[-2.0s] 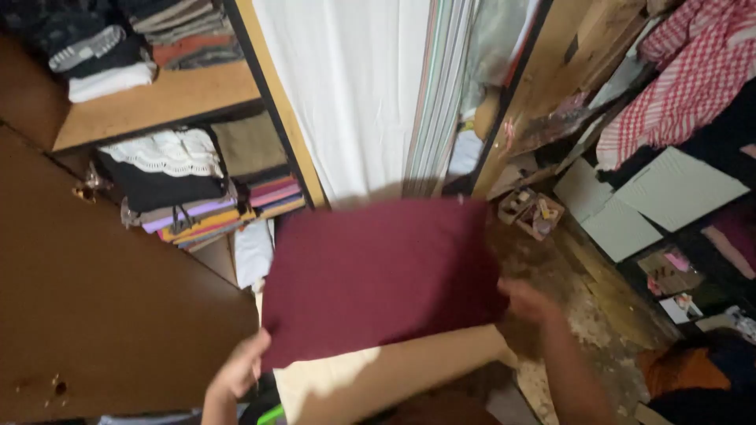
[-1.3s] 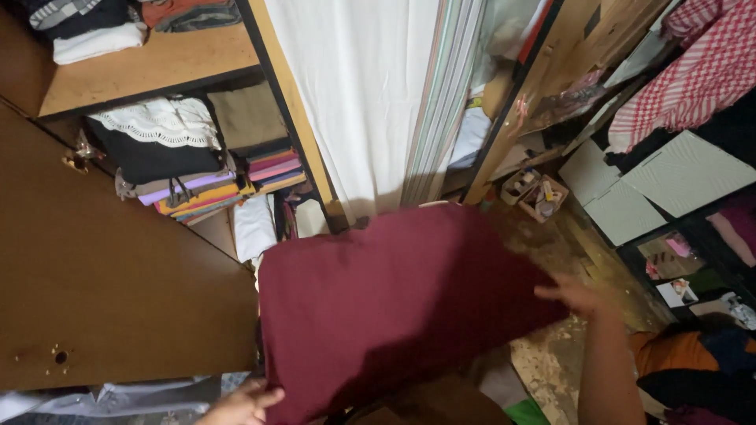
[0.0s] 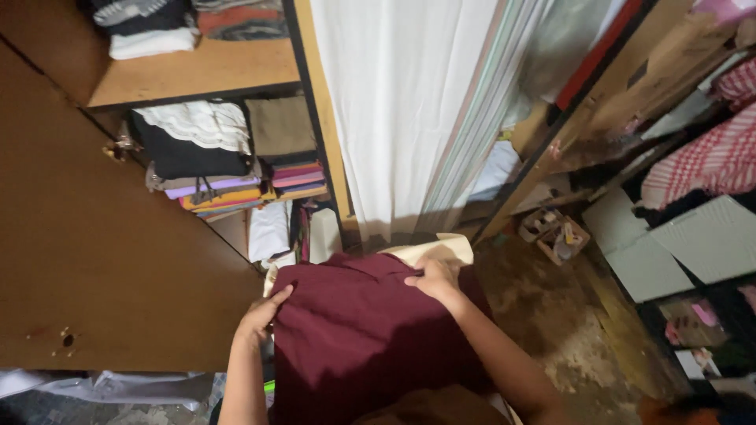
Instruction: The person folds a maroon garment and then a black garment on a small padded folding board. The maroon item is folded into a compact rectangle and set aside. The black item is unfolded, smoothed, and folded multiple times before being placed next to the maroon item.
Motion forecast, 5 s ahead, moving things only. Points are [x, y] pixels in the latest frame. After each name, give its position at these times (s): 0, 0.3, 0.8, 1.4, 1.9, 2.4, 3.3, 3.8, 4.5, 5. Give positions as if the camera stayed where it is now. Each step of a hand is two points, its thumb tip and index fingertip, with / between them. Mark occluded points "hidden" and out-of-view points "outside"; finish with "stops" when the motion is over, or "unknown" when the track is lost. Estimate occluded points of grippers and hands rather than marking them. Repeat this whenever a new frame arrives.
maroon garment: [360, 331] [373, 329] [379, 313] [376, 294] [376, 305] [378, 305] [384, 305] [380, 301] [377, 299] [344, 320]
left hand: [304, 280]/[287, 296] [284, 295]/[292, 292] [263, 245]/[264, 251] [271, 342]/[268, 347] [254, 345]/[242, 365] [269, 377]/[271, 337] [251, 311]/[258, 317] [255, 306]/[253, 315] [252, 301]/[255, 302] [217, 324]/[218, 324]
right hand: [404, 280]/[414, 268] [427, 282]/[436, 285] [481, 278]/[507, 277] [458, 343]/[461, 331] [517, 352]/[506, 339] [519, 338]/[508, 324] [510, 240]/[518, 248] [504, 233]/[503, 247] [509, 267]/[499, 265] [439, 274]/[438, 270]

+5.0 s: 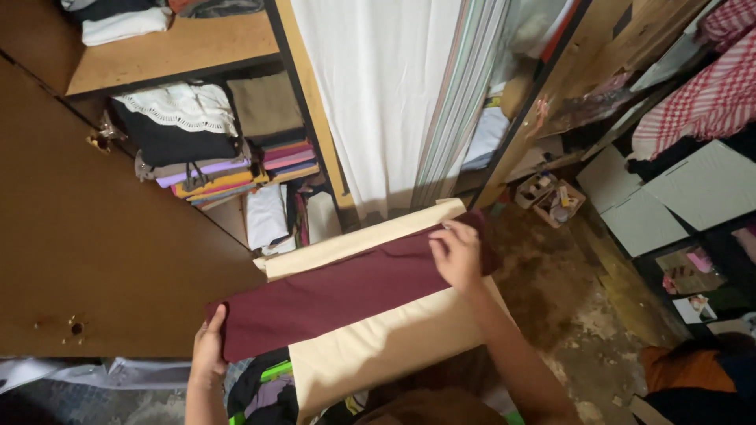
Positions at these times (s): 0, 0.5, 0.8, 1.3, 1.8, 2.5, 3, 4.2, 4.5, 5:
maroon garment: [348, 290] [350, 287] [339, 292] [359, 282] [381, 275] [398, 273] stops
left hand: [224, 305]/[226, 306] [218, 305]/[225, 301] [194, 306]/[200, 308] [294, 253]/[281, 229] [361, 269]/[362, 257] [360, 295]/[362, 283] [381, 299]/[373, 263] [396, 292]/[388, 258] stops
right hand: [438, 237]/[437, 233] [429, 230]/[439, 213] [356, 301]/[355, 265] [428, 257]/[434, 238] [399, 264]/[417, 243] [430, 254]/[443, 241] [436, 251]/[458, 224] [421, 264]/[430, 237] [424, 262]/[445, 234] [432, 253]/[446, 226]

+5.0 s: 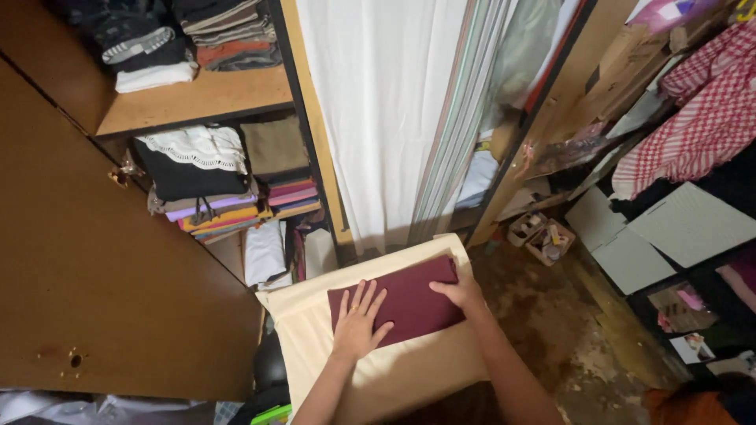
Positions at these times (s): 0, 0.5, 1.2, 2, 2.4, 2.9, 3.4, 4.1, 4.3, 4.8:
maroon garment: [402, 302] [398, 227] [432, 293] [430, 285] [434, 282] [432, 282] [434, 275] [505, 215] [444, 269] [436, 271]
left hand: [393, 323]/[384, 289] [404, 261]/[396, 220] [414, 303]/[411, 299] [405, 279]/[403, 280] [406, 274]/[407, 279] [380, 286]/[384, 286] [317, 282]/[305, 274] [316, 285]/[303, 287] stops
right hand: [431, 283]/[444, 258] [418, 257]/[413, 231] [431, 301]/[424, 275] [405, 275]/[411, 255] [409, 285]/[412, 259] [403, 295]/[414, 266] [412, 308]/[412, 273] [496, 250]/[506, 230] [438, 309]/[426, 279] [462, 262]/[456, 251]

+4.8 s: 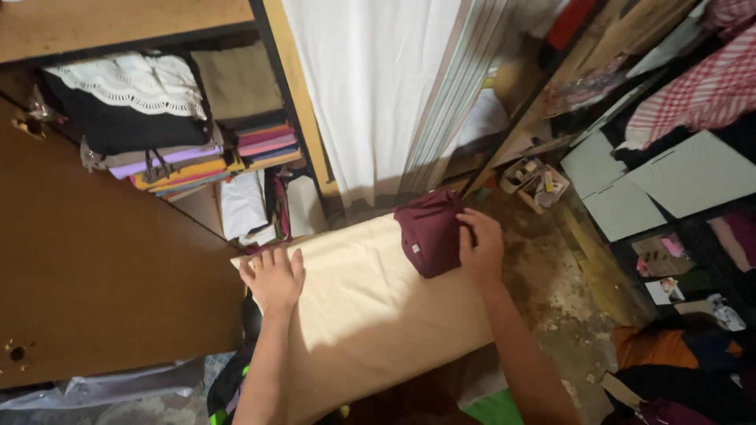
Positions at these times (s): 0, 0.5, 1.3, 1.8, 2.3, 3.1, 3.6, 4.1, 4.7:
maroon garment: [432, 233] [443, 229] [439, 233] [434, 237] [432, 244] [428, 215] stops
left hand: [300, 252]/[282, 258] [439, 227]/[417, 212] [426, 203]/[420, 207] [419, 205]/[414, 209] [418, 207]/[417, 211] [289, 246]/[275, 250] [287, 243]/[275, 251] [289, 247]/[275, 253] [287, 253]/[275, 260]
right hand: [464, 228]/[458, 216] [457, 206]/[463, 197] [449, 200]/[445, 183] [442, 195]/[446, 195] [430, 217]/[431, 192] [414, 212]/[425, 184] stops

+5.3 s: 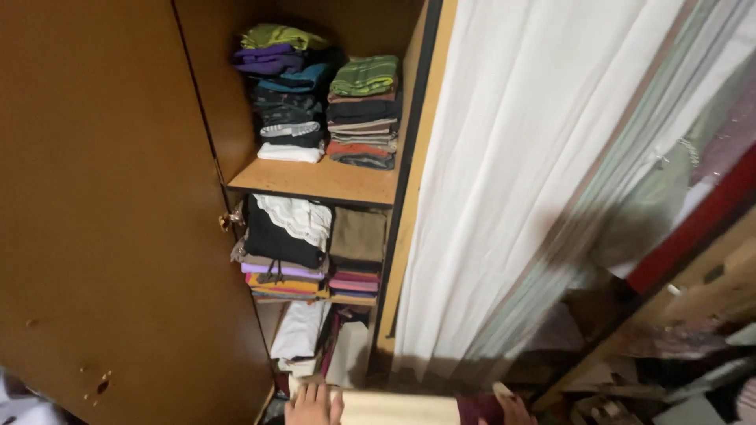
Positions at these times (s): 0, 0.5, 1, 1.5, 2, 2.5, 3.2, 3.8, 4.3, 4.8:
left hand: [340, 388]/[328, 386] [348, 356]/[335, 357] [343, 385]/[330, 382] outside/[377, 400] outside outside outside outside outside outside
right hand: [478, 408]/[495, 384] [479, 379]/[493, 357] [483, 409]/[501, 383] outside outside outside outside outside outside outside

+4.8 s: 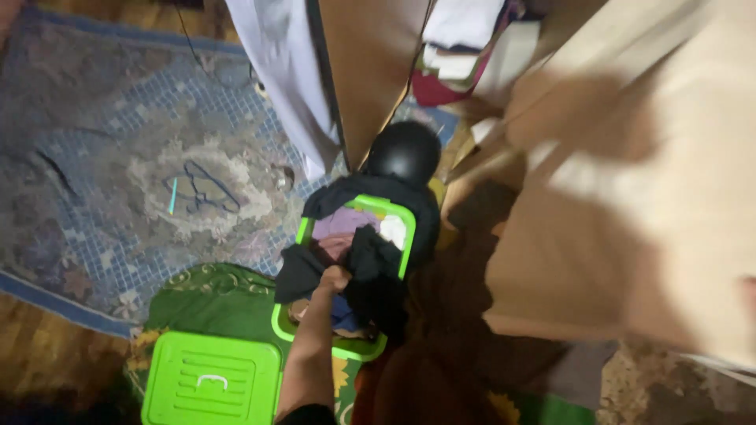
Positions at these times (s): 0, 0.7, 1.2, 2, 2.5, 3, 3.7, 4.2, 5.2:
black garment: [321, 272] hidden outside outside outside outside outside outside outside
right hand: [688, 282]/[717, 235] [724, 285]/outside outside outside unknown

